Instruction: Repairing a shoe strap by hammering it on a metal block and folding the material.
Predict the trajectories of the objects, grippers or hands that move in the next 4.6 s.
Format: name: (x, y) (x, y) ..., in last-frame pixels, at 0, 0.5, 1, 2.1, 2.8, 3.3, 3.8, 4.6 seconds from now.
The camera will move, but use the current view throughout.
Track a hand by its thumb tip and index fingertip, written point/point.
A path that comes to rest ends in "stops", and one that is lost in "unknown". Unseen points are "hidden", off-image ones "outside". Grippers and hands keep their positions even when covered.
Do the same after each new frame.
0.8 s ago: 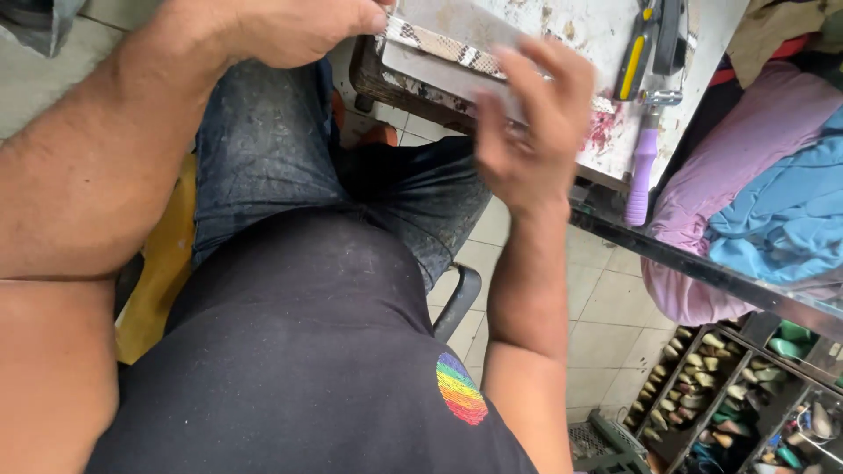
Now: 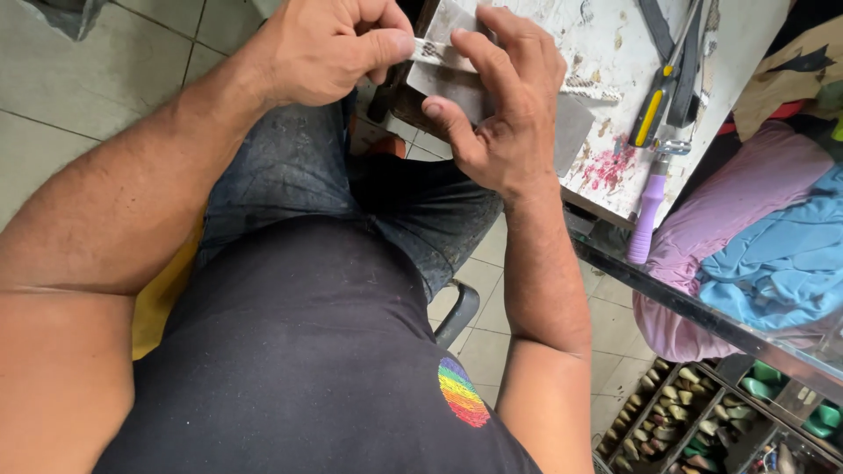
snakeskin-patterned shoe strap: (507, 70) (544, 109) (547, 118) (419, 60) (413, 59) (410, 66) (399, 57) (329, 68)
left hand: (406, 39)/(402, 59) (419, 39)/(372, 65) (417, 52)/(385, 77) (389, 7)/(365, 29) (405, 14)/(406, 9) (386, 47)/(387, 42) outside/(376, 30) (347, 53)/(342, 46)
right hand: (429, 99)/(457, 39) (424, 55)/(427, 51) (433, 62)/(436, 60) (440, 66)/(437, 68) (430, 64)/(431, 61) (435, 65)/(435, 65) (431, 69)/(434, 72) (446, 76)/(446, 90)

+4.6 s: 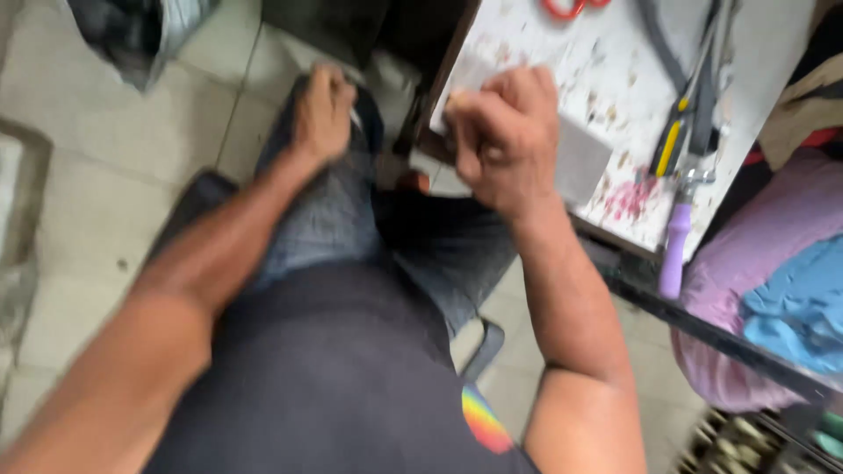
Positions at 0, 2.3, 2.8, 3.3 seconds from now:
snakeskin-patterned shoe strap: (354, 117) (519, 199) (512, 213) (489, 173)
left hand: (370, 104)/(366, 98) (537, 137)/(473, 151) unknown
right hand: (455, 119)/(456, 131) (520, 211)/(500, 230) (499, 303)/(480, 309) (474, 269)/(467, 258)

